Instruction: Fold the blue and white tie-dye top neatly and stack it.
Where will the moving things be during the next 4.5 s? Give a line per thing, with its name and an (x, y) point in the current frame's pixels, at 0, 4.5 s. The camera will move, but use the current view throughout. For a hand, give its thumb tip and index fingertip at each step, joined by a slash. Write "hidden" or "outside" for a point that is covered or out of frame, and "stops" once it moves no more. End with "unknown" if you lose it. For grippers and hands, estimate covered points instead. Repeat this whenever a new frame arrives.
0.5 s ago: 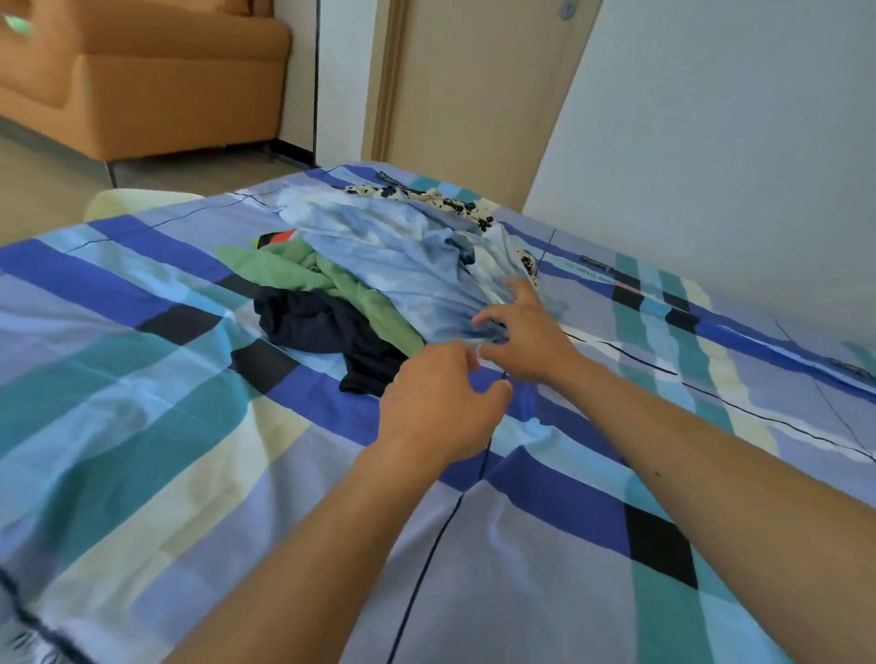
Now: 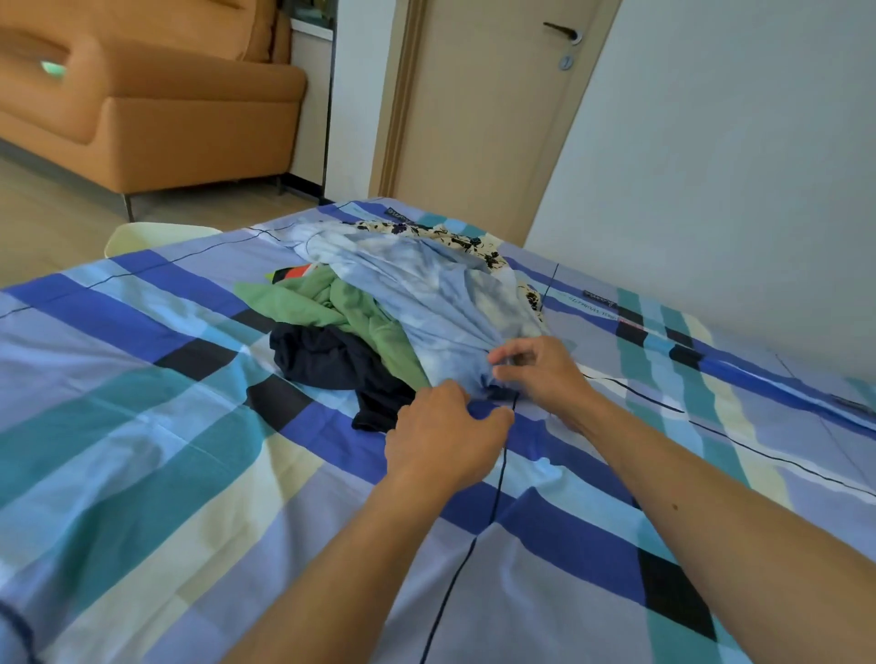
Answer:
blue and white tie-dye top: (418, 298) outside
left hand: (508, 406)/(469, 405) (796, 605)/(788, 621)
right hand: (490, 375)/(487, 365) outside

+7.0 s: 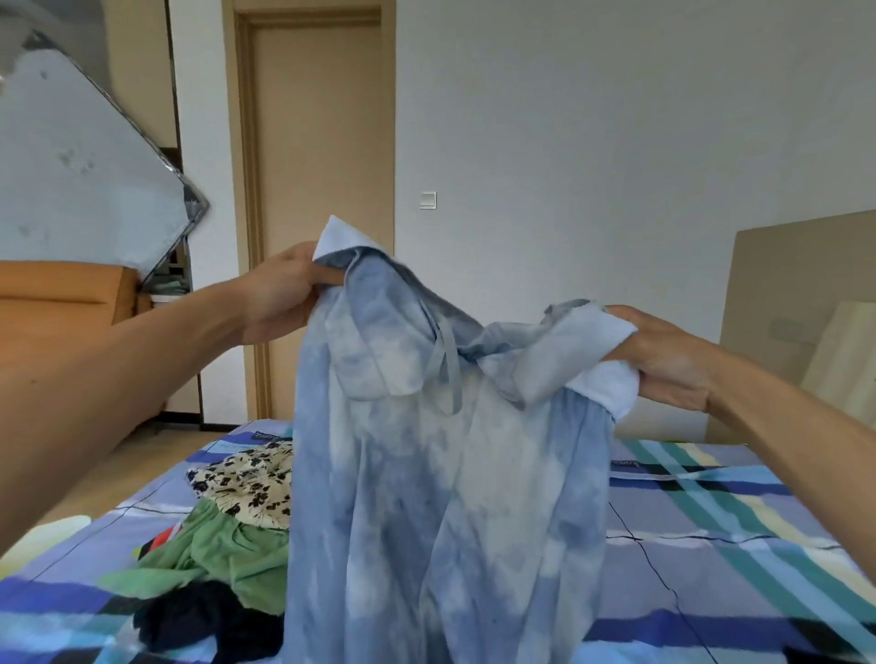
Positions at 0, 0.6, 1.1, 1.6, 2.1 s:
blue and white tie-dye top: (445, 479) (453, 560) (453, 600) (439, 594) (429, 560)
left hand: (367, 275)/(381, 267) (384, 428)/(388, 403) (344, 462)/(363, 475) (461, 441)/(457, 415) (427, 433)/(436, 401)
right hand: (571, 361)/(546, 343) (567, 379)/(556, 381) (559, 437)/(555, 448) (486, 365)/(457, 384) (457, 458)/(453, 424)

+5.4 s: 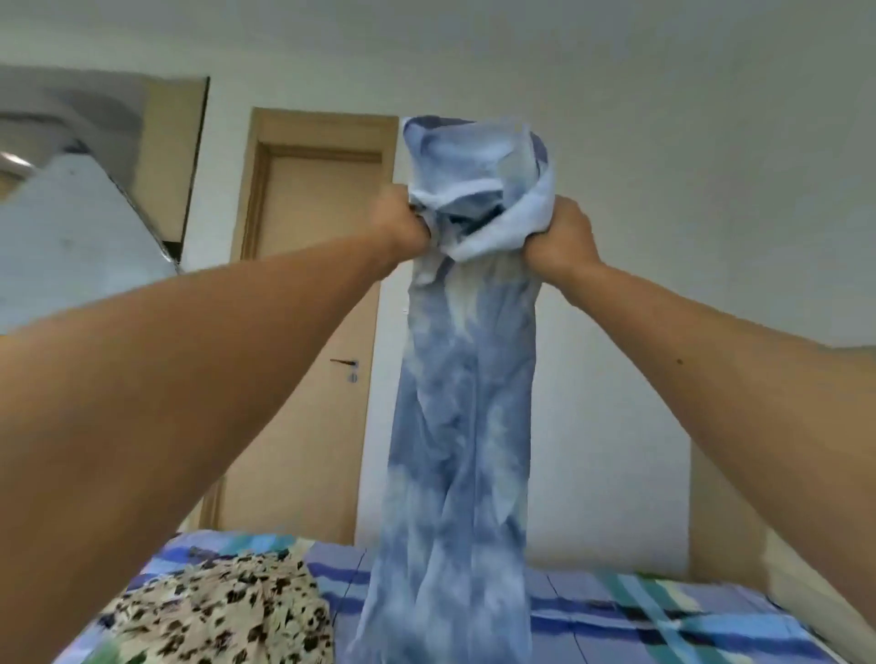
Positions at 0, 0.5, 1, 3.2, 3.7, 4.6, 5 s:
blue and white tie-dye top: (463, 397) (471, 512) outside outside outside outside outside
right hand: (513, 215)/(515, 222) (512, 447)/(484, 378) outside outside outside outside outside

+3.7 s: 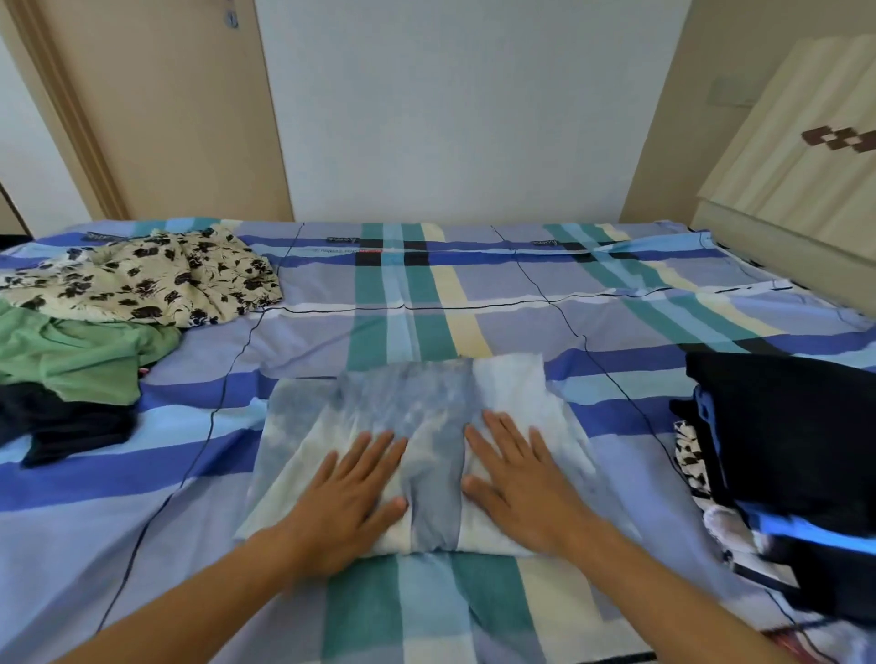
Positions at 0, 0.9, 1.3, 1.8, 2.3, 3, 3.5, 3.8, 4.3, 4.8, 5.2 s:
blue and white tie-dye top: (431, 452) (433, 455) (427, 493) (436, 515) (434, 478) (473, 528) (488, 564) (495, 559) (501, 511) outside outside
left hand: (405, 497)/(410, 437) (356, 460)/(328, 445) (334, 447)/(336, 419) (447, 441)/(435, 423) (555, 653)/(555, 561) (467, 544)/(425, 411) (450, 573)/(428, 472) (434, 572)/(436, 528) (443, 508)/(427, 466) (826, 326)/(787, 289) (871, 444)/(794, 279)
right hand: (470, 473)/(468, 416) (515, 455)/(520, 446) (498, 467)/(497, 461) (471, 482)/(461, 471) (481, 430)/(493, 439) (530, 439)/(577, 383) (521, 518)/(509, 472) (528, 510)/(524, 483) (539, 460)/(540, 445) outside outside

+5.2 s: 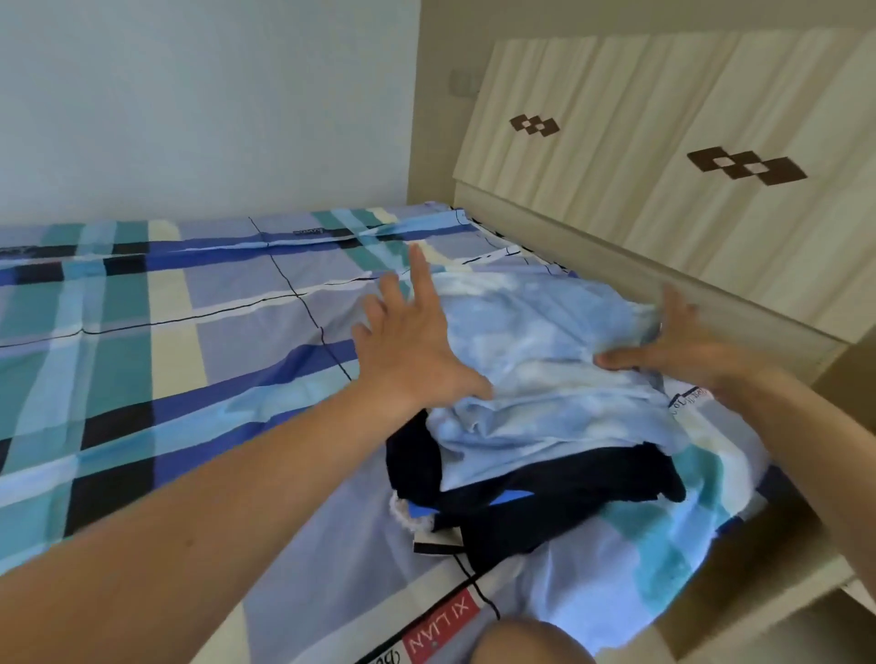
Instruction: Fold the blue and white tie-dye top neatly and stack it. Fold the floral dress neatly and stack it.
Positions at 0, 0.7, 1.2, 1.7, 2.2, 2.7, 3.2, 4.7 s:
blue and white tie-dye top: (541, 370) (239, 374) stops
left hand: (495, 393)/(420, 245) (507, 441)/(472, 314) (482, 319)/(459, 258) (12, 398)/outside outside outside outside outside
right hand: (586, 363)/(645, 292) (523, 356)/(530, 305) (510, 311)/(520, 265) (168, 352)/(177, 294) outside outside outside outside

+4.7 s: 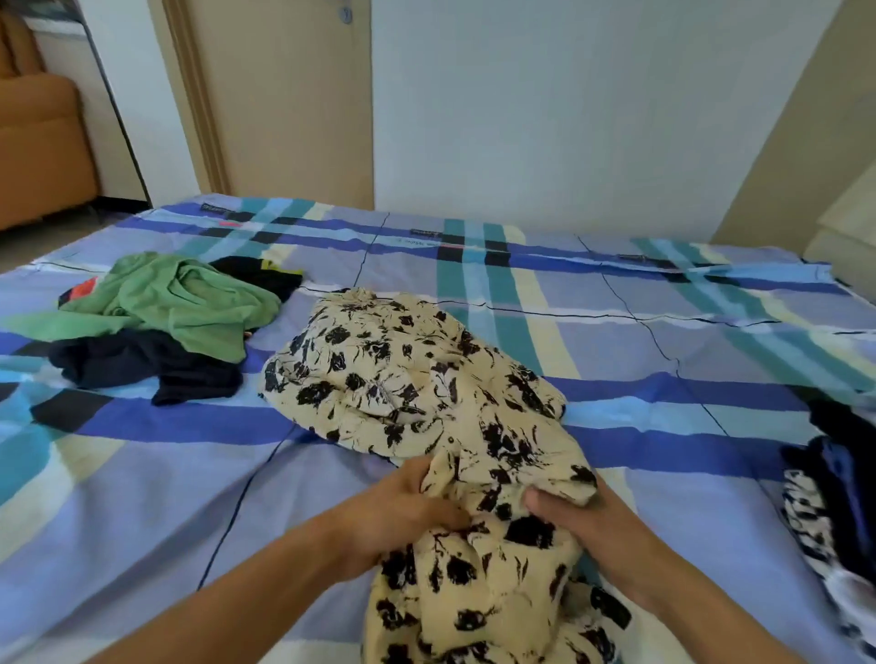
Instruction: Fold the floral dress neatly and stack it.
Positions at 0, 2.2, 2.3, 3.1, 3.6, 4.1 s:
cream and black floral dress: (445, 452) (466, 495) (475, 520) (482, 434) (473, 505) (457, 544)
right hand: (521, 514)/(517, 443) (621, 400)/(599, 405) (629, 408)/(609, 418) (676, 378)/(690, 374) (591, 530)/(616, 544) (523, 632)/(556, 631)

